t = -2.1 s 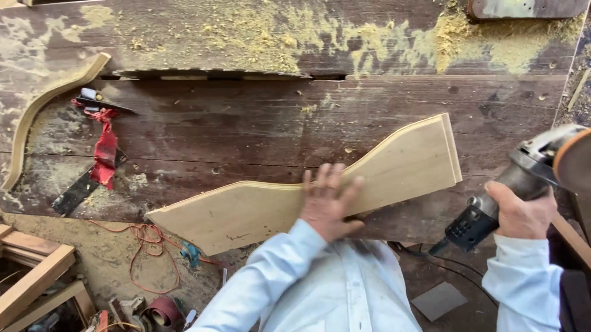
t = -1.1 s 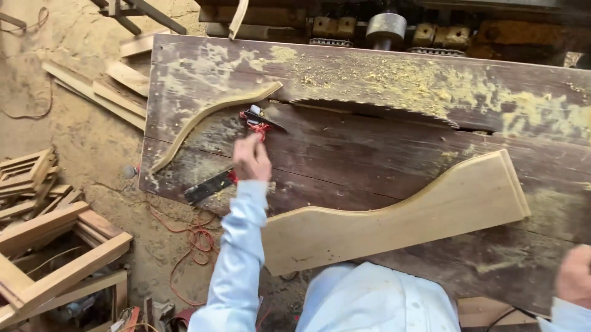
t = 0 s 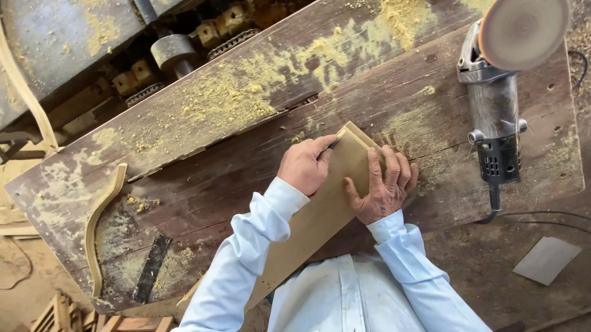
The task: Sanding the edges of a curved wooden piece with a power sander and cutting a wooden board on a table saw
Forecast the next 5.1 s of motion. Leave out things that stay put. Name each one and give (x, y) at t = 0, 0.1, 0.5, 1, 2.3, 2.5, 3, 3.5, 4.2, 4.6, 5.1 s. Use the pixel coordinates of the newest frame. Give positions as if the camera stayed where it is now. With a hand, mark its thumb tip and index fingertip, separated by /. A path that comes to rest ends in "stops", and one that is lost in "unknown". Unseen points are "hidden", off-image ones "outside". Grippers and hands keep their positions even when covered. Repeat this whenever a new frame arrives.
curved plywood board: (300, 226) (301, 224) (301, 224) (298, 230) (300, 237) (297, 240) (300, 231) (302, 230) (310, 226) (302, 234) (288, 247)
knife with red-wrapped handle: (328, 148) (329, 147) (323, 167) (315, 195) (271, 224) (258, 231) (319, 186) (331, 171) (294, 205) (266, 223) (252, 233)
left hand: (329, 150)/(336, 137) (330, 148)/(337, 137) (332, 145)/(338, 140) (317, 169)/(326, 172) (276, 243)/(282, 235) (259, 259)/(265, 246) (313, 169)/(326, 158) (329, 145)/(338, 137) (297, 213)/(304, 208) (262, 251)/(266, 253) (237, 264)/(251, 254)
right hand: (346, 178)/(372, 150) (346, 178)/(372, 150) (346, 178)/(355, 153) (347, 175)/(356, 154) (350, 174)/(357, 154) (350, 174)/(358, 153) (349, 174)/(358, 154) (349, 174)/(357, 152) (349, 174)/(357, 153) (351, 173)/(358, 150) (338, 172)/(347, 148)

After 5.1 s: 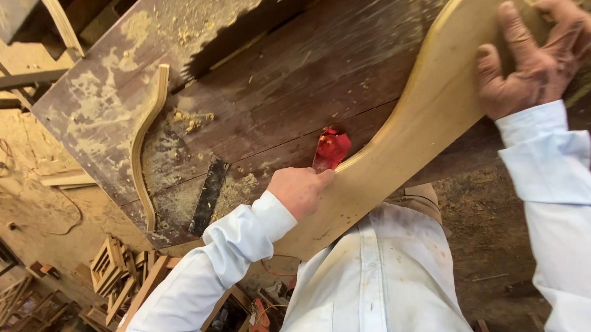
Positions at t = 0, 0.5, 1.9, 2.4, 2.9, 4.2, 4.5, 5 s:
knife with red-wrapped handle: (330, 152) (290, 175) (278, 186) (261, 215) (280, 226) (258, 193) (252, 208) (216, 142)
left hand: (304, 194)/(319, 184) (272, 206)/(266, 214) (276, 200)/(282, 199) (264, 226)/(271, 214) (275, 216)/(286, 199) (275, 205)/(285, 196) (254, 230)/(261, 221) (237, 119)/(238, 107)
right hand: (482, 43)/outside (486, 49)/(507, 6) (457, 45)/(507, 1) unknown

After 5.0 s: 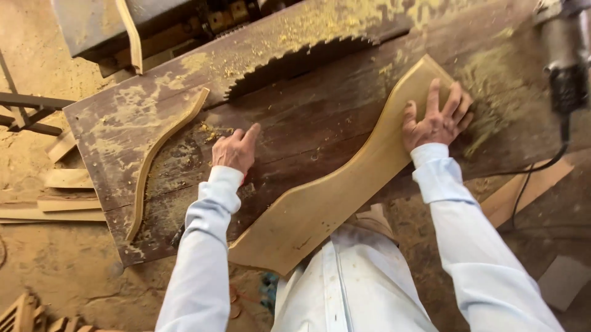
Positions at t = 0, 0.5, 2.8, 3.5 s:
curved plywood board: (351, 186) (343, 190) outside outside
knife with red-wrapped handle: (231, 152) (224, 174) hidden hidden
left hand: (251, 138)/(255, 128) (341, 229)/(323, 186) outside outside
right hand: (409, 105)/(436, 81) (401, 117)/(424, 92) outside/(29, 319) outside

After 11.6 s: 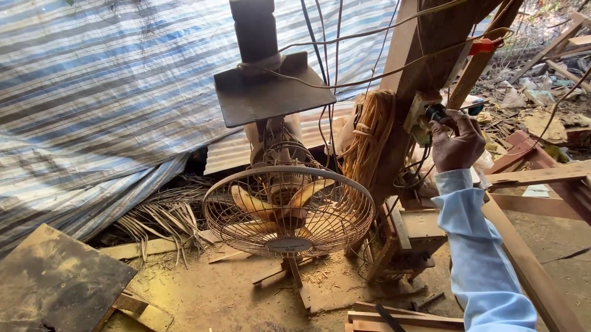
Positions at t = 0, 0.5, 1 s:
right hand: (435, 121)/(447, 110) (438, 117)/(441, 117) (358, 251)/(349, 240)

